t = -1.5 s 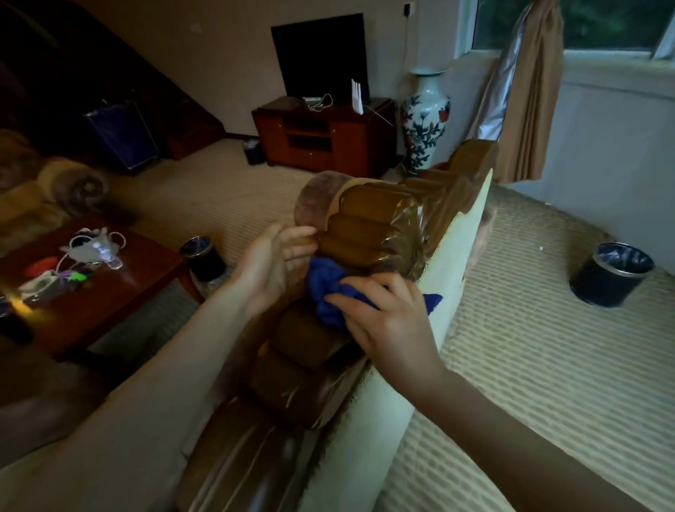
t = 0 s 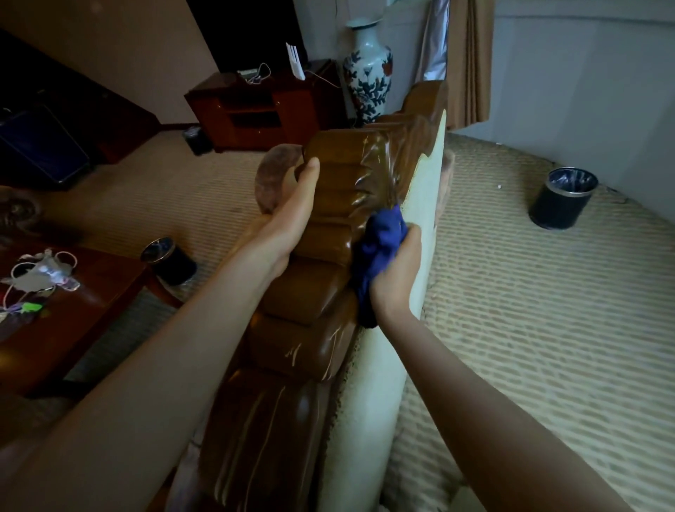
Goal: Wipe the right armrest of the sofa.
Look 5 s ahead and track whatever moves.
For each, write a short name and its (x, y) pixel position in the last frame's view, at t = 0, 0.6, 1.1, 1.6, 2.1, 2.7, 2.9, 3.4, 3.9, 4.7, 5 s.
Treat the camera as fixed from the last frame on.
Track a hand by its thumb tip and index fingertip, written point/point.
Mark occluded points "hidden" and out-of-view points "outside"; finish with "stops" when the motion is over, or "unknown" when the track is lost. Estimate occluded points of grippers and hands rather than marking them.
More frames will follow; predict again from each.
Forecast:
blue cleaning cloth: (378, 253) (386, 240) (339, 264) (330, 227) (389, 328) (359, 269) (383, 306) (356, 266) (360, 263) (345, 271) (232, 238)
left hand: (316, 153)/(304, 162) (311, 159)/(299, 163) (308, 146)/(312, 163) (201, 213)/(251, 222) (235, 272)/(266, 282) (238, 263)/(267, 274) (243, 268)/(269, 278) (246, 251)/(275, 262) (226, 251)/(265, 276) (256, 250)/(262, 234) (217, 206)/(214, 190)
right hand: (391, 223)/(387, 239) (411, 209)/(413, 214) (324, 262)/(332, 244) (257, 226)/(251, 222) (370, 304)/(368, 310) (349, 267)/(353, 251) (377, 284)/(378, 273) (354, 265)/(352, 246) (350, 256)/(377, 237) (325, 202)/(351, 219) (248, 153)/(228, 185)

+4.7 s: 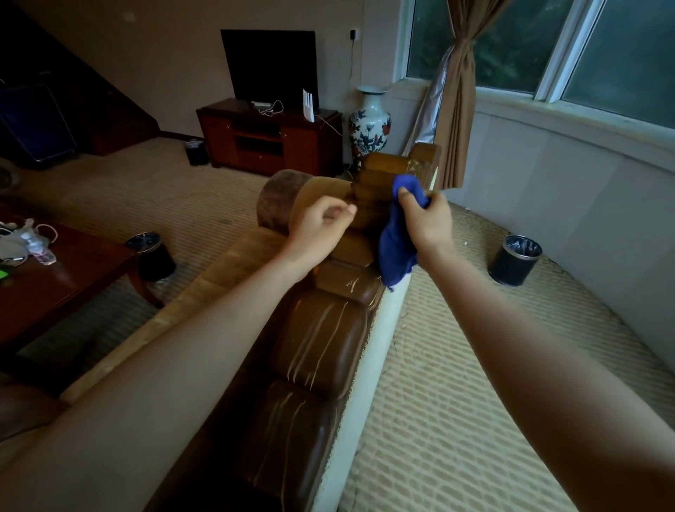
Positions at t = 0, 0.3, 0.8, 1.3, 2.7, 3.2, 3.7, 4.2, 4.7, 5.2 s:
blue cleaning cloth: (399, 232) (332, 198) (341, 187) (321, 237) (395, 241) (389, 261) (403, 238) (382, 296) (399, 254) (383, 271)
left hand: (353, 205)/(350, 199) (330, 175)/(330, 165) (344, 186)/(346, 186) (325, 240)/(326, 230) (400, 232)/(397, 198) (366, 203)/(366, 182) (366, 210)/(371, 191) (366, 213)/(370, 196) (362, 212)/(368, 195) (360, 212)/(366, 197)
right hand: (399, 185)/(408, 201) (369, 145)/(344, 163) (371, 182)/(375, 169) (373, 183)/(374, 167) (424, 222)/(406, 222) (388, 257)/(398, 241) (408, 233)/(409, 224) (385, 291)/(386, 278) (403, 251)/(400, 252) (387, 260)/(390, 262)

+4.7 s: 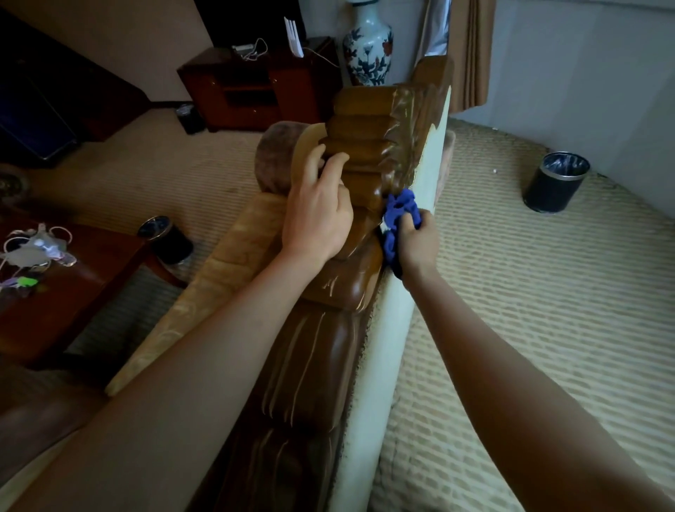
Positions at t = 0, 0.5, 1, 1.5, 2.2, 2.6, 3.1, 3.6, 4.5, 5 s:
blue cleaning cloth: (399, 224) (376, 255) (346, 265) (389, 236) (383, 255) (353, 310) (360, 345) (372, 324) (355, 297) (353, 296)
left hand: (336, 182)/(342, 155) (333, 182)/(340, 158) (332, 187)/(341, 164) (322, 183)/(334, 160) (275, 230)/(280, 212) (261, 246)/(268, 238) (266, 244)/(273, 232) (270, 244)/(277, 233) stops
right hand: (404, 218)/(399, 221) (379, 240)/(384, 241) (340, 261)/(365, 235) (383, 230)/(387, 220) (385, 245)/(388, 236) (354, 311)/(355, 290) (365, 338)/(358, 320) (372, 326)/(372, 307) (331, 269)/(359, 271) (327, 274)/(370, 263)

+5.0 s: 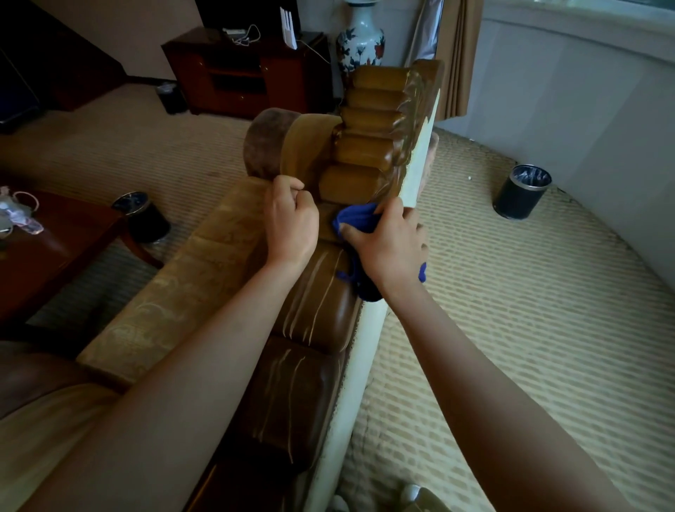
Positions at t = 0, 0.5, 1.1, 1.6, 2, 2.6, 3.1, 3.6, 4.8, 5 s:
blue cleaning cloth: (364, 241) (370, 240) (399, 241) (395, 231) (378, 278) (386, 268) (309, 233) (326, 221) (291, 223) (271, 262)
left hand: (299, 191)/(304, 182) (297, 192)/(301, 182) (292, 193)/(298, 184) (293, 194)/(300, 187) (285, 194)/(293, 186) (287, 190)/(295, 181) (320, 230)/(279, 255) (325, 210)/(311, 184) (292, 216)/(297, 203) (278, 247)/(286, 229)
right hand: (344, 219)/(380, 214) (330, 209)/(377, 204) (327, 197)/(373, 179) (324, 180)/(330, 163) (353, 202)/(364, 192) (382, 201)/(392, 206) (333, 201)/(332, 205) (378, 175)/(374, 160) (361, 136)/(354, 134) (342, 195)/(328, 180)

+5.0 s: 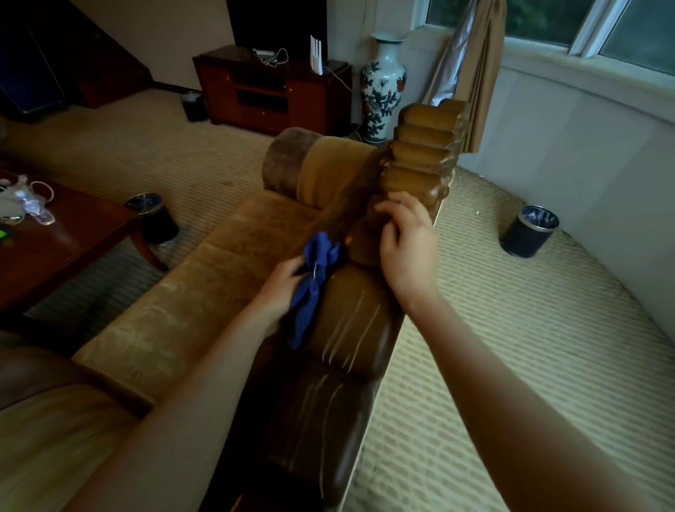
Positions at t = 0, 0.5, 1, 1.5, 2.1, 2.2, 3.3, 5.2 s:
blue cleaning cloth: (312, 283) (378, 231) (422, 210) (452, 232) (444, 209) (447, 214) (448, 187) (373, 228)
left hand: (321, 269)/(330, 252) (380, 206)/(385, 199) (423, 196)/(425, 180) (494, 199)/(476, 146) (391, 177)/(393, 164) (391, 178)/(393, 166) (396, 177)/(396, 169) unknown
right hand: (392, 226)/(378, 209) (429, 233)/(421, 206) (490, 242)/(483, 216) (485, 222)/(479, 202) (429, 206)/(454, 202) (433, 212)/(457, 204) (423, 207)/(432, 190) (310, 254)/(317, 241)

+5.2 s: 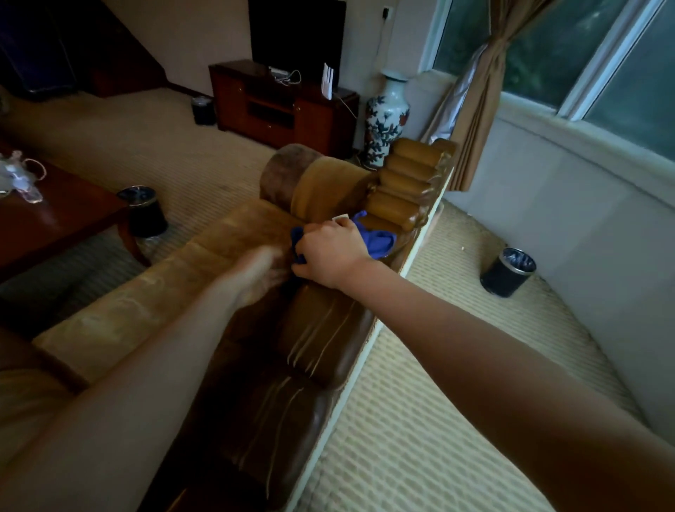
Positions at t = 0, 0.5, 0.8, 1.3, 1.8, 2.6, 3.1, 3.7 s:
blue cleaning cloth: (353, 243) (346, 204) (359, 189) (331, 216) (385, 182) (361, 232) (328, 266) (328, 245)
right hand: (291, 259)/(299, 248) (341, 168)/(357, 165) (371, 148)/(374, 163) (331, 184)/(337, 207) (388, 181)/(393, 178) (316, 258)/(331, 235) (286, 280)/(302, 262) (319, 245)/(328, 220)

